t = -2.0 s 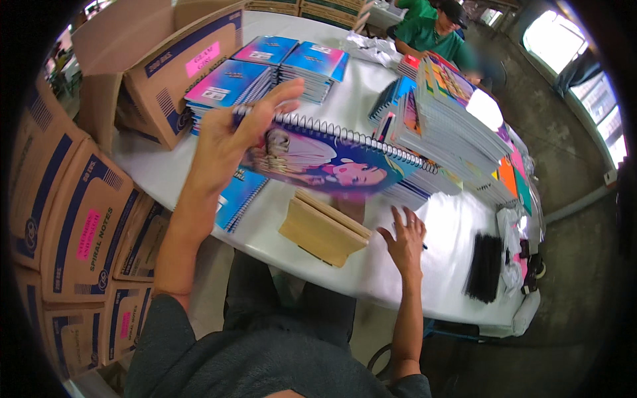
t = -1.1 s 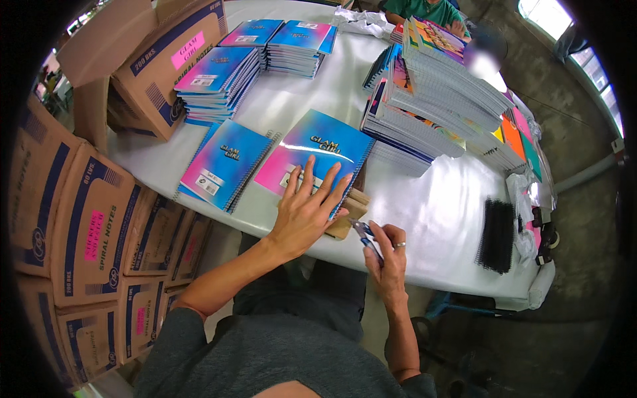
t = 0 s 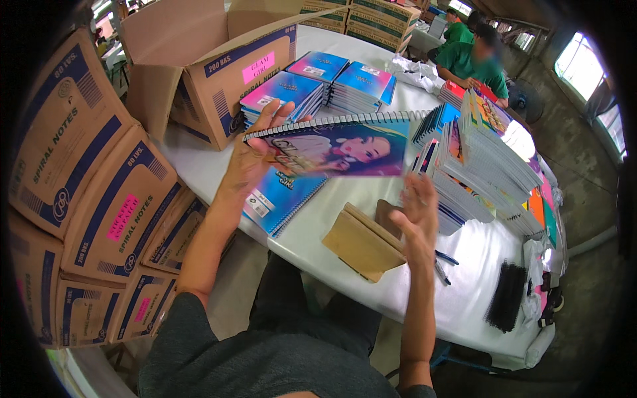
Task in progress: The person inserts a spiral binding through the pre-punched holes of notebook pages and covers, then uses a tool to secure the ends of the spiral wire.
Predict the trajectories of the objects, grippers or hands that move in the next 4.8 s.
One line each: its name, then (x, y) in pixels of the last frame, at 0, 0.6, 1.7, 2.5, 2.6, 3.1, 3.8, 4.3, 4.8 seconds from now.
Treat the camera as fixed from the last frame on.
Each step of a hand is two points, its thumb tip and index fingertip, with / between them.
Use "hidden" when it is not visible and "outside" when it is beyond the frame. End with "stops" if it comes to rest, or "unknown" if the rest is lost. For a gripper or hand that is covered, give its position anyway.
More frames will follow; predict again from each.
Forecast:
blue and pink Glam Girl notebook: (333, 147) (276, 189) stops
blue and pink Glam Girl notebook: hidden (488, 121) (505, 132) (540, 112) (528, 141) (419, 230) (411, 233) (379, 238) (376, 234)
left hand: (254, 144)/(285, 101) (266, 187)/(275, 174) (464, 165)/(487, 134) (517, 85)/(502, 74) (501, 106)/(498, 111) (376, 207)/(380, 207) (369, 211)/(377, 208) (355, 237)/(346, 187) (314, 195)/(300, 153)
right hand: (390, 214)/(424, 176) (457, 192)/(464, 173) (536, 158)/(534, 164) (571, 161)/(574, 159) (545, 201)/(551, 195) (423, 264)/(434, 253) (414, 267)/(420, 264) (374, 274)/(406, 248) (495, 273)/(500, 276)

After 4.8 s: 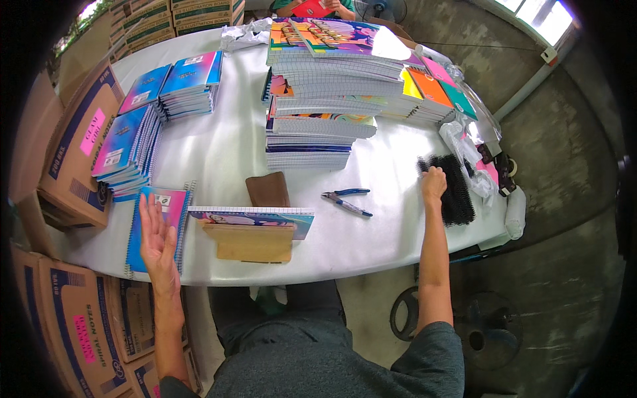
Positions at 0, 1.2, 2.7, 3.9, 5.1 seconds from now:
brown rectangular pad: (268, 191) (268, 191) (268, 191) (314, 199) (281, 200)
black spiral coil: (428, 174) (385, 179) (326, 216) (332, 219) (307, 212)
left hand: (170, 226)/(142, 196) (304, 225)/(308, 188) (312, 229)/(320, 195) (292, 230)/(283, 165) (264, 224)/(245, 160)
right hand: (423, 173)/(430, 173) (384, 165)/(376, 169) (324, 222)/(324, 208) (341, 196)/(306, 192) (305, 187)/(276, 191)

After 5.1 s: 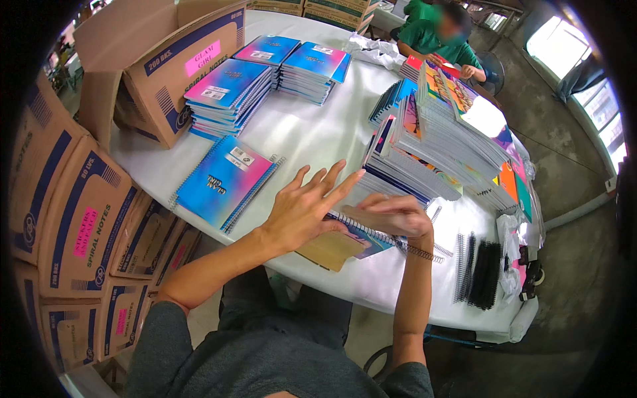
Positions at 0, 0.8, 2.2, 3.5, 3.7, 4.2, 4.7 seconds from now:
blue and pink Glam Girl notebook: (340, 229) (334, 221) (346, 190) (322, 196) stops
blue-handled pliers: hidden hidden (411, 245) (414, 254) (440, 249) (379, 274) (371, 268)
brown rectangular pad: (373, 219) (349, 197) (350, 202) stops
black spiral coil: (386, 239) (357, 219) (345, 193) (351, 212) (351, 210) stops
left hand: (341, 230)/(363, 171) (312, 212)/(297, 140) (294, 217)/(321, 170) (340, 245)/(356, 216) (341, 242)/(354, 213) (344, 241)/(356, 212) (333, 239)/(356, 212)
right hand: (397, 218)/(367, 209) (355, 197)/(337, 193) (404, 238)/(407, 239) (401, 255)/(409, 241) (423, 241)/(434, 229) (347, 275)/(369, 247) (346, 271)/(366, 252)

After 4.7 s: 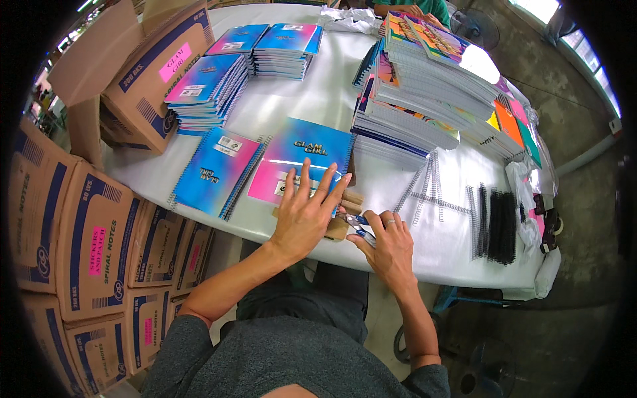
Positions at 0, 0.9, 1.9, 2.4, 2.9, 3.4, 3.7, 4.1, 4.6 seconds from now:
blue and pink Glam Girl notebook: (304, 164) (229, 130) (218, 169) stops
blue and pink Glam Girl notebook: hidden (450, 51) (450, 51) (463, 60) (368, 155) (361, 180) (338, 187) (333, 191) (319, 192)
blue-handled pliers: (360, 226) (449, 206) (458, 222) stops
black spiral coil: (347, 171) (238, 127) (244, 179) stops
left hand: (329, 207)/(346, 174) (224, 168)/(219, 129) (231, 212)/(231, 173) (264, 165)/(267, 122) (315, 138)/(320, 102) (323, 178)/(343, 161) (305, 183)/(301, 142) (300, 196)/(288, 158) (289, 197)/(279, 164)
right hand: (348, 238)/(366, 215) (442, 212)/(456, 209) (497, 187)/(500, 185) (489, 62)/(495, 72) (427, 169)/(444, 161) (394, 207)/(401, 202) (362, 220)/(380, 197) (366, 220)/(376, 195) (421, 164)/(427, 164)

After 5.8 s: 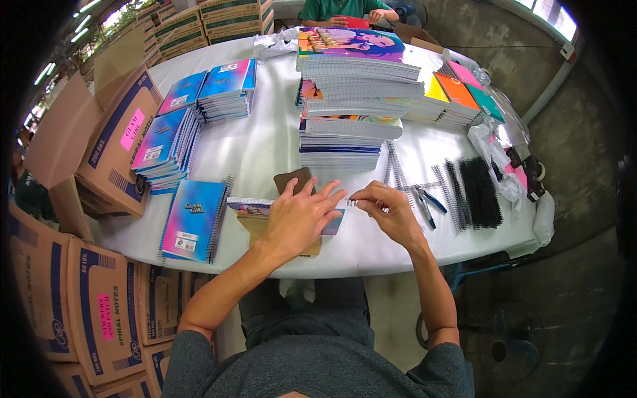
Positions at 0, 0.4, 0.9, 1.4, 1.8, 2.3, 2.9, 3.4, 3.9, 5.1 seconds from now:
blue and pink Glam Girl notebook: (286, 214) (284, 215) (285, 215) (284, 216) (284, 215) (285, 216) (297, 210) (295, 211) (296, 211) (307, 211)
brown rectangular pad: (294, 182) (294, 182) (294, 182) (294, 182) (294, 182) (294, 182) (334, 186) (340, 196) (329, 193) (308, 189)
black spiral coil: (362, 202) (356, 208) (355, 217) (356, 215) (351, 216) (361, 222) (359, 221) (364, 211) (358, 210) (337, 201)
left hand: (336, 218)/(343, 191) (336, 220)/(343, 192) (334, 227)/(344, 196) (333, 223)/(342, 190) (341, 224)/(351, 192) (345, 231)/(346, 199) (356, 237)/(360, 197) (338, 220)/(331, 163) (330, 220)/(318, 161) (297, 216)/(285, 158)
right hand: (358, 205)/(352, 200) (355, 206)/(349, 207) (359, 211)/(350, 209) (358, 228)/(353, 211) (353, 224)/(359, 212) (364, 203)/(362, 196) (347, 193)/(331, 179) (364, 203)/(343, 195) (351, 200)/(327, 197) (320, 188)/(304, 191)

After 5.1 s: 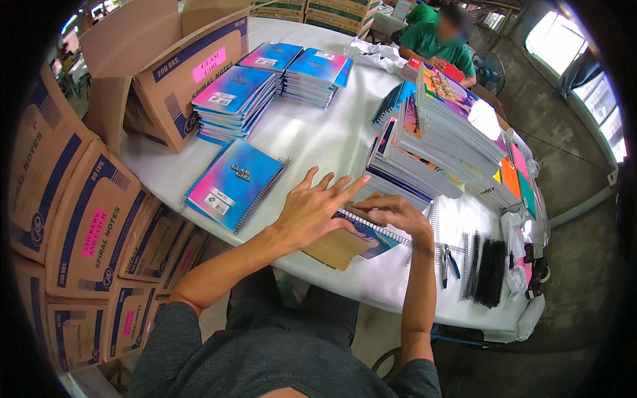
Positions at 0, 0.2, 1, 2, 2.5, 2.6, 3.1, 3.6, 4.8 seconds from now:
blue and pink Glam Girl notebook: (350, 228) (349, 228) (343, 222) (327, 188) (327, 198) (319, 200) (323, 200) (279, 170) (242, 184)
blue-handled pliers: (448, 264) (448, 264) (448, 264) (448, 264) (458, 272) (448, 265) (356, 270) (389, 234) (397, 241)
brown rectangular pad: (370, 212) (369, 210) (361, 199) (361, 207) stops
black spiral coil: (388, 234) (385, 234) (361, 220) (346, 167) (358, 217) (351, 217) (356, 217) (295, 149) (267, 197)
left hand: (345, 230)/(366, 175) (340, 226)/(361, 171) (319, 208)/(302, 154) (282, 127)/(298, 115) (339, 251)/(347, 216) (336, 250)/(345, 217) (336, 245)/(353, 216) (283, 175)/(286, 135) (224, 181)/(236, 163)
right hand: (382, 216)/(360, 210) (379, 212)/(357, 205) (358, 199)/(342, 193) (387, 228)/(390, 211) (446, 272)/(457, 264) (437, 270)/(446, 261) (346, 279)/(355, 255) (387, 245)/(391, 228) (497, 140)/(519, 133)

